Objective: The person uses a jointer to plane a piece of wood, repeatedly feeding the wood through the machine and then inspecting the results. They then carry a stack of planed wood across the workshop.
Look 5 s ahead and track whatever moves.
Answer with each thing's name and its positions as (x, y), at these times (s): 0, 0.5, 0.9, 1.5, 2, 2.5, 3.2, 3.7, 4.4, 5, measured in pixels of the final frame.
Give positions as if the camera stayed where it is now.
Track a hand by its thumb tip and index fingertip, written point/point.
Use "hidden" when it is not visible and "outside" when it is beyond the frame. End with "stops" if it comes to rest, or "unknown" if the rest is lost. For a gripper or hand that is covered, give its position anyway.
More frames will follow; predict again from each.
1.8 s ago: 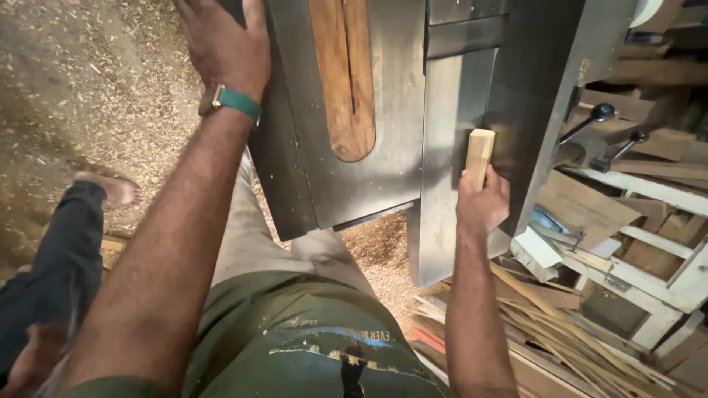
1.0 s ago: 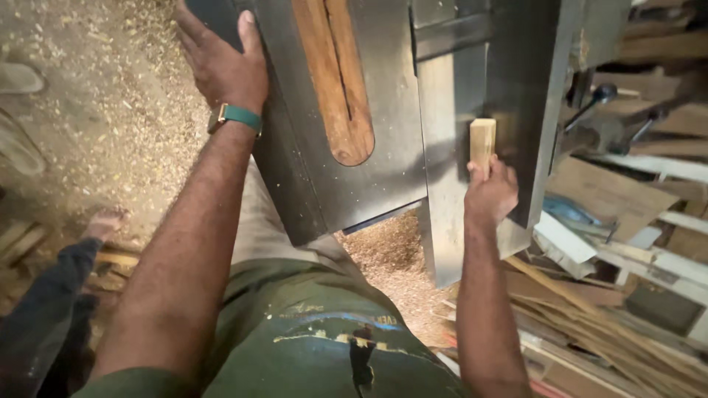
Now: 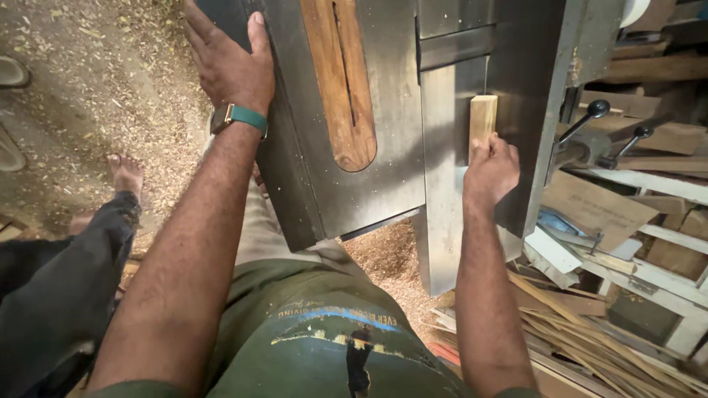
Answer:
small chamfered wooden block: (482, 126) (483, 99) (483, 78) (485, 67) (485, 56) (486, 42) (486, 9) outside outside (334, 28)
left hand: (255, 19)/outside (254, 17)/outside (252, 19)/outside (254, 22)/outside (253, 23)/outside (252, 25)/outside (253, 20)/(176, 0) (253, 18)/(184, 9) (240, 6)/outside (233, 23)/outside
right hand: (480, 142)/(491, 138) (478, 117)/(490, 115) (479, 98)/(491, 95) (480, 88)/(492, 86) (482, 77)/(493, 77) (481, 66)/(494, 62) (480, 30)/(498, 26) outside outside (339, 33)/(295, 21)

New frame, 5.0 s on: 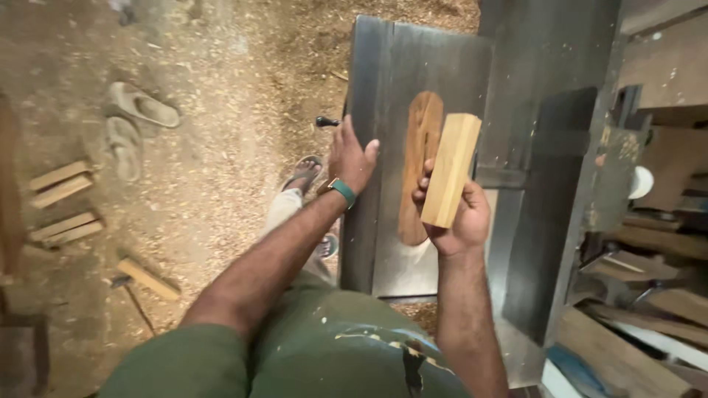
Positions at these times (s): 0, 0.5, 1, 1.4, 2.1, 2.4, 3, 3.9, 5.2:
small chamfered wooden block: (450, 170) (330, 225) (305, 253) (296, 265) (328, 333) (347, 359) outside (353, 228) (353, 228)
left hand: (378, 146)/(345, 119) (342, 268)/(331, 234) (311, 285)/(298, 250) (305, 292)/(291, 256) (315, 394)/(315, 358) outside outside outside outside
right hand: (461, 176)/(437, 162) (334, 244)/(341, 212) (295, 279)/(305, 251) (286, 288)/(296, 255) (327, 328)/(320, 338) (349, 368)/(347, 369) outside outside outside

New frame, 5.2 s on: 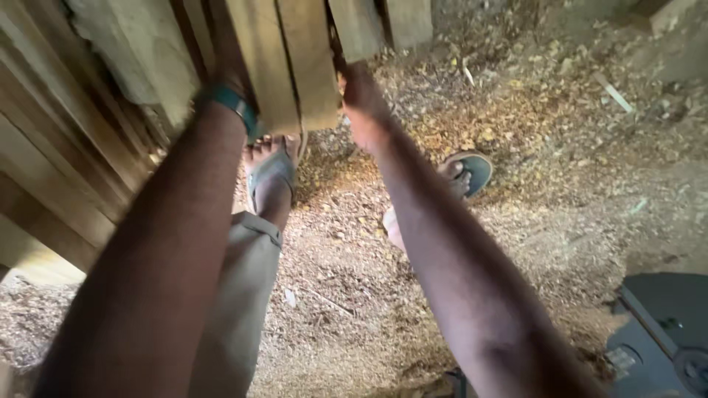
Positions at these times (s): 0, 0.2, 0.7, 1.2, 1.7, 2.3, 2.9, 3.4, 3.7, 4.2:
stack of short wooden blocks: (284, 64) (296, 75) (254, 140) outside outside outside outside outside outside outside
left hand: (221, 20)/(278, 23) (234, 16)/(290, 23) (201, 81)/(269, 88) outside/(396, 334) outside outside outside outside outside outside
right hand: (320, 57)/(305, 68) (325, 70)/(305, 72) (306, 123)/(272, 94) (441, 385)/(413, 334) outside outside outside outside outside outside

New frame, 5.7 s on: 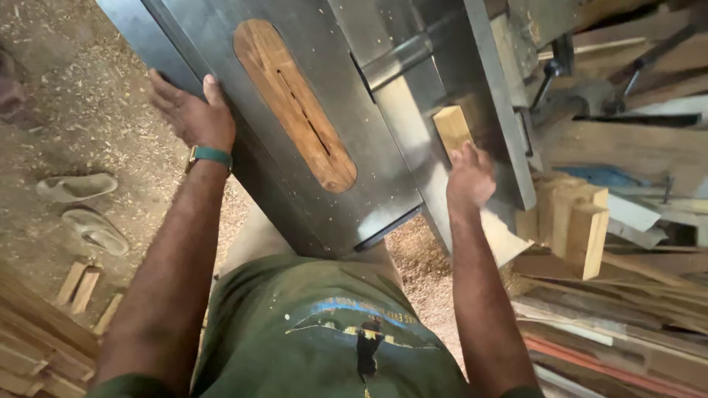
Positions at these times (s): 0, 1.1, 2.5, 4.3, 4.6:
short pale wooden block: (455, 135) (457, 125) (429, 72) outside outside
left hand: (214, 78)/(151, 66) (209, 74)/(147, 63) (206, 69)/(142, 57) (199, 68)/(132, 55) (189, 62)/(120, 49)
right hand: (456, 153)/(469, 143) (462, 142)/(470, 133) (434, 89)/(442, 81) outside outside

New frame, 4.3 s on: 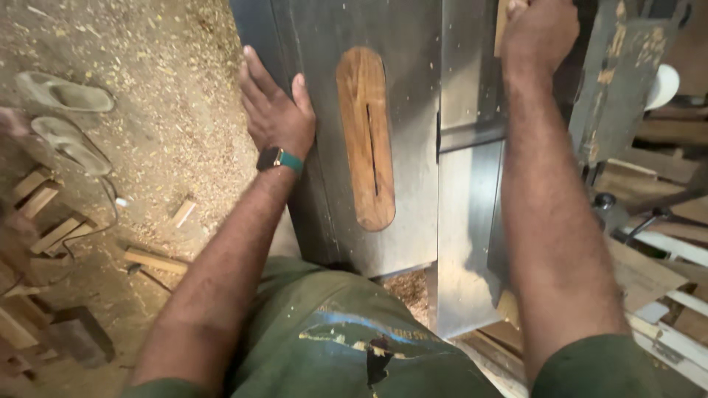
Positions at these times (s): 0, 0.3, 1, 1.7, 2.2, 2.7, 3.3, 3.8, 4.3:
short pale wooden block: (503, 27) outside (511, 230) (524, 239) (518, 212) (516, 214) (519, 212) stops
left hand: (299, 77)/(243, 47) (294, 70)/(233, 37) (413, 168)/(402, 134) (488, 261)/(482, 232) (387, 173)/(386, 162) (339, 106)/(340, 95) stops
right hand: (521, 4)/(530, 10) outside (529, 243)/(507, 220) (506, 254)/(533, 245) (515, 227)/(528, 224) (517, 227)/(523, 227) (518, 225)/(524, 226) (517, 223)/(525, 224) (501, 227)/(527, 218)

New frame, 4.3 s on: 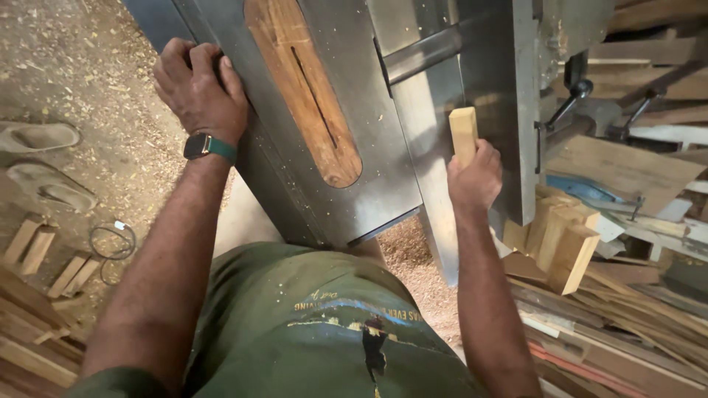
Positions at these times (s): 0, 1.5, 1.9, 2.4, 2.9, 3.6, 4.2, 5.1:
short pale wooden block: (465, 137) (468, 142) (466, 142) (465, 135) (462, 126) (457, 104) (450, 74) (442, 13)
right hand: (453, 162)/(476, 144) (472, 158)/(479, 154) (468, 156)/(477, 153) (468, 151)/(475, 149) (464, 142)/(474, 138) (460, 123)/(469, 118) (453, 94)/(463, 87) (443, 34)/(454, 30)

